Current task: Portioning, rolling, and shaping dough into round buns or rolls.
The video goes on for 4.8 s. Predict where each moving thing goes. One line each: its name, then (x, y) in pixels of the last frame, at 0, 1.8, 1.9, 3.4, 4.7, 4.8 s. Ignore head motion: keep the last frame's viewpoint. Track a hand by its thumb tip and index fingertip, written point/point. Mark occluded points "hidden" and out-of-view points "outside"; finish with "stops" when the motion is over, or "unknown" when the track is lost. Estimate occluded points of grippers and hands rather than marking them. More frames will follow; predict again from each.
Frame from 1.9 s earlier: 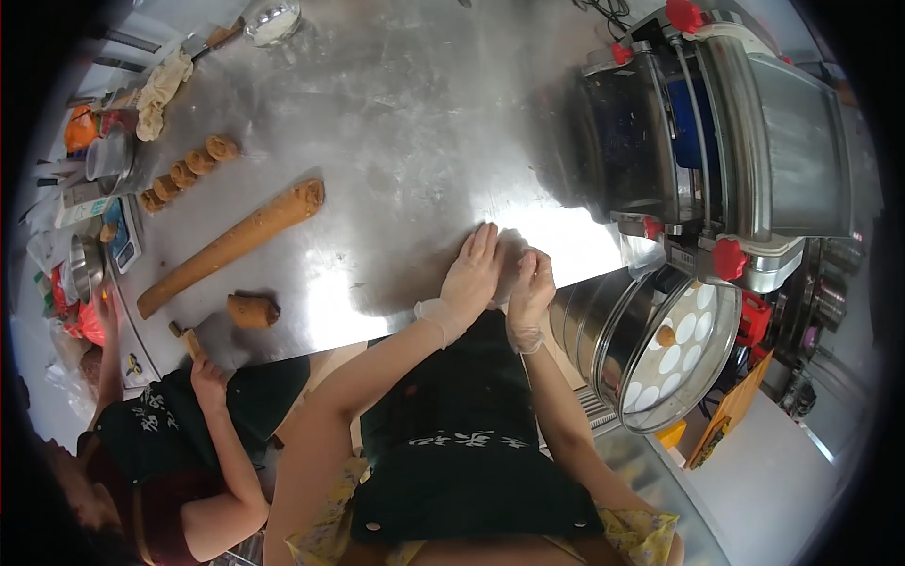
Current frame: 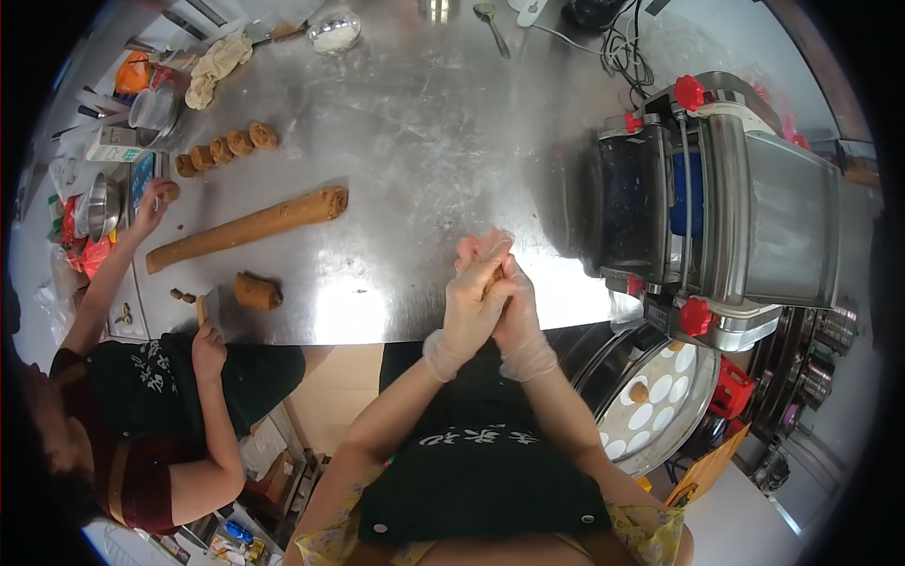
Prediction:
brown dough ball: (491, 282) (464, 314) (462, 315) (459, 287) (462, 286) (459, 297)
left hand: (508, 278)/(510, 242) (470, 306)/(471, 266) (463, 304)/(469, 268) (449, 329)/(444, 270) (458, 320)/(450, 262) (453, 313)/(443, 257)
right hand: (517, 257)/(487, 240) (487, 279)/(447, 266) (483, 279)/(442, 270) (486, 307)/(503, 266) (473, 292)/(482, 249) (480, 305)/(489, 256)

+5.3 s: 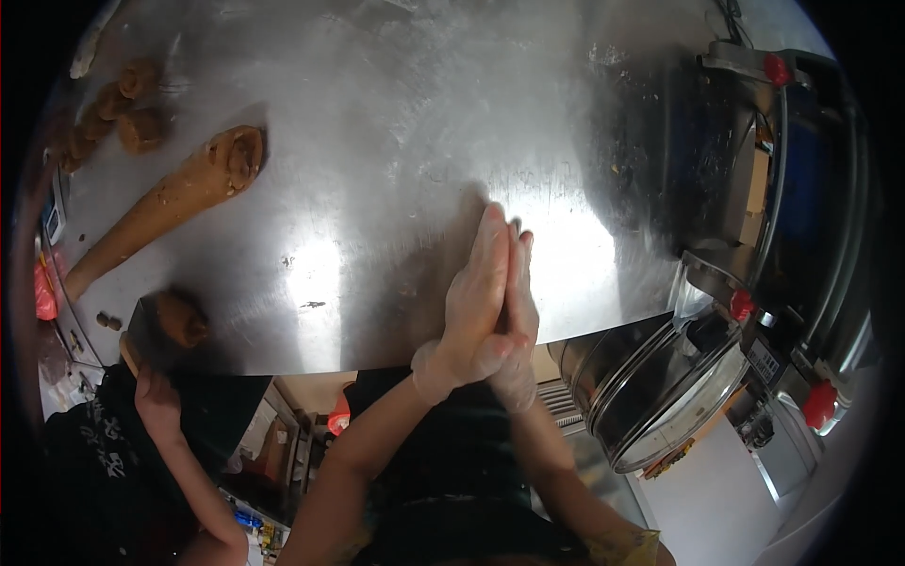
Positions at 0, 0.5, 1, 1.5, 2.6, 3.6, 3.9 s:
brown dough ball: (498, 313) (498, 316) (500, 316) (501, 316) (496, 284) (680, 361) (698, 374)
left hand: (506, 352)/(487, 216) (489, 365)/(475, 246) (506, 346)/(499, 215) (480, 373)/(478, 262) (443, 258)/(447, 222) (382, 221)/(389, 184) (378, 237)/(378, 200)
right hand: (521, 340)/(517, 230) (546, 334)/(540, 223) (516, 345)/(507, 250) (554, 323)/(546, 218) (492, 311)/(497, 286) (676, 364)/(691, 361) (690, 376)/(707, 373)

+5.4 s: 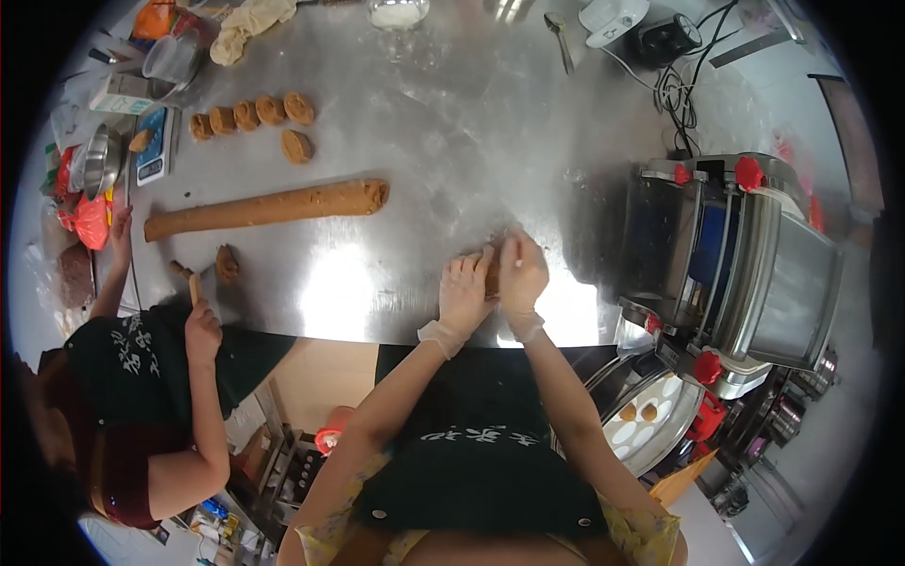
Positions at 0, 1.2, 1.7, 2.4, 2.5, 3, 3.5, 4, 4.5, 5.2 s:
brown dough ball: (492, 277) (487, 276) (500, 271) (490, 276) (483, 279) (476, 287) (475, 277) (488, 278) (495, 284) (504, 282)
left hand: (495, 296)/(492, 255) (491, 275)/(487, 264) (497, 266)/(501, 259) (491, 299)/(494, 270) (501, 304)/(497, 279) (494, 286)/(489, 274) (492, 283)/(489, 271) (497, 285)/(493, 280) (499, 309)/(504, 298) (492, 302)/(499, 287)
right hand: (511, 245)/(517, 232) (483, 227)/(492, 232) (530, 238)/(525, 239) (517, 251)/(518, 246) (522, 259)/(519, 259) (477, 222)/(489, 233) (490, 226)/(499, 240) (509, 241)/(513, 256) (509, 250)/(516, 258) (518, 254)/(520, 252)

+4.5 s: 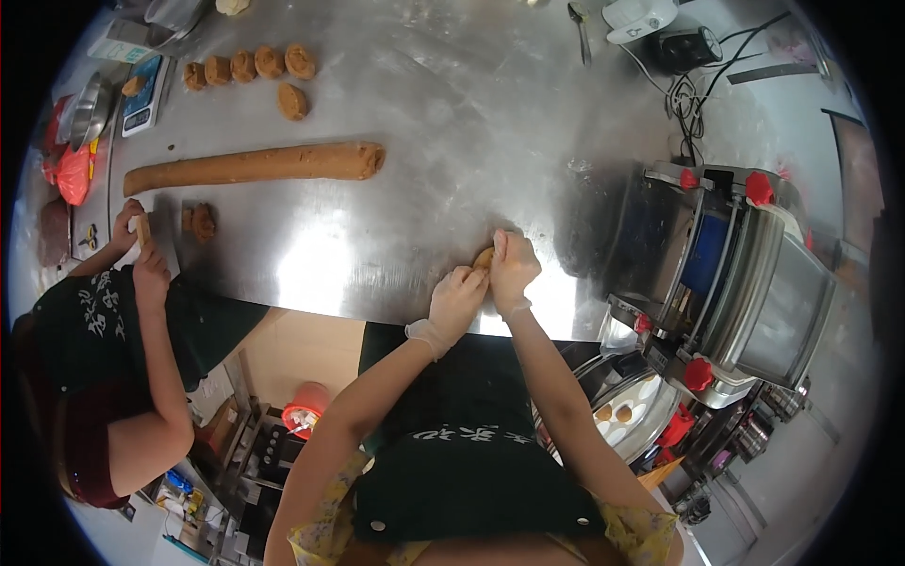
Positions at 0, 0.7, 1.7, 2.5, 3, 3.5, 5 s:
brown dough ball: (485, 262) (485, 261) (478, 271) (477, 260) (487, 261) (493, 264) (479, 279)
left hand: (482, 291)/(489, 280) (476, 283)/(484, 267) (481, 303)/(481, 279) (486, 275)/(480, 257) (487, 272)/(485, 258) (490, 276)/(488, 257) (473, 292)/(491, 268)
right hand: (498, 231)/(505, 239) (507, 235)/(509, 234) (511, 263)/(506, 261) (476, 213)/(487, 231) (497, 210)/(501, 224) (514, 223)/(513, 240) (513, 255)/(508, 262)

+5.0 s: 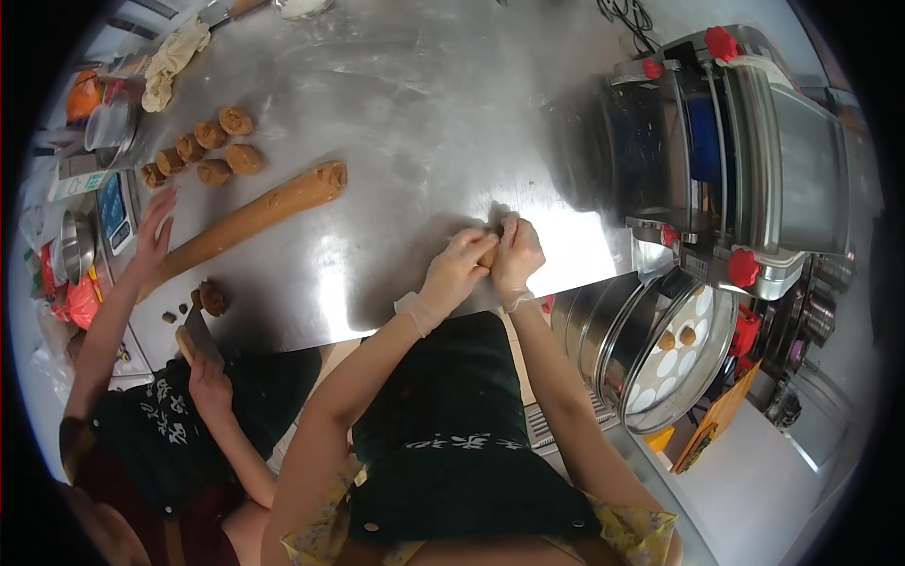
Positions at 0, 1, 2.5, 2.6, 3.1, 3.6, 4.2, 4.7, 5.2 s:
brown dough ball: (488, 253) (481, 241) (478, 260) (505, 271) (513, 260) (534, 248) (538, 240) (535, 237) (541, 247)
left hand: (487, 268)/(494, 238) (475, 258)/(480, 226) (496, 254)/(482, 229) (518, 267)/(492, 223) (539, 279)/(516, 217) (549, 244)/(530, 190) (555, 252)/(539, 193) (562, 242)/(546, 189) (559, 245)/(543, 202)
right hand: (512, 217)/(511, 226) (503, 208)/(502, 221) (509, 247)/(494, 226) (519, 233)/(483, 217) (534, 220)/(482, 218) (552, 201)/(501, 197) (548, 202)/(497, 204) (567, 197)/(510, 197) (561, 203)/(502, 201)

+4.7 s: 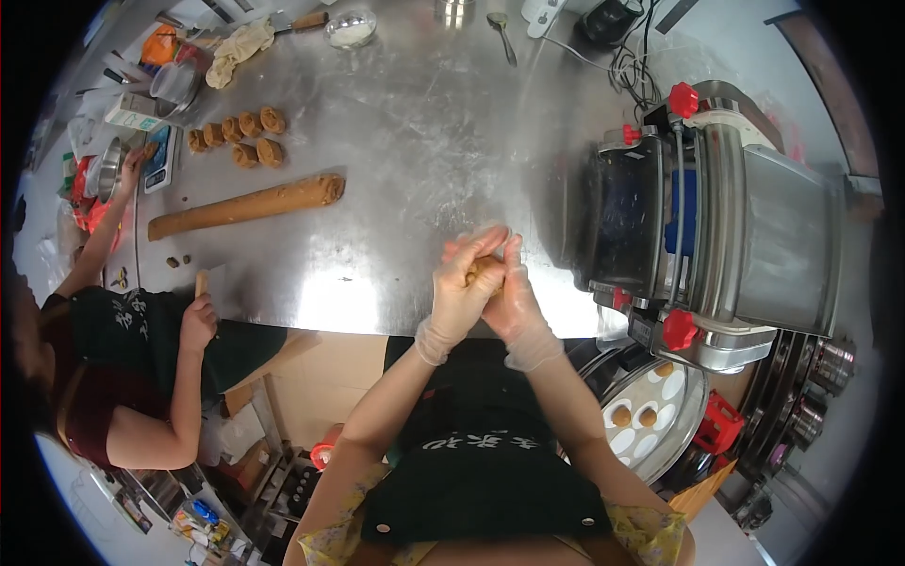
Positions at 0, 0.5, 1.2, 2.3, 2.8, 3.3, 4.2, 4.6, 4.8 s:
brown dough ball: (481, 272) (483, 282) (438, 303) hidden (424, 275) (424, 277) (425, 280) (428, 284) (429, 287)
left hand: (507, 282)/(499, 231) (493, 280)/(491, 240) (441, 295)/(448, 255) (380, 305)/(374, 257) (406, 312)/(409, 253) (424, 286)/(430, 232) (420, 288)/(419, 236) (422, 285)/(432, 231) (421, 302)/(421, 249)
right hand: (516, 240)/(469, 233) (510, 246)/(463, 237) (458, 272)/(425, 263) (419, 274)/(437, 241) (452, 284)/(463, 247) (437, 268)/(447, 233) (433, 291)/(448, 247) (439, 293)/(453, 249) (448, 282)/(463, 241)

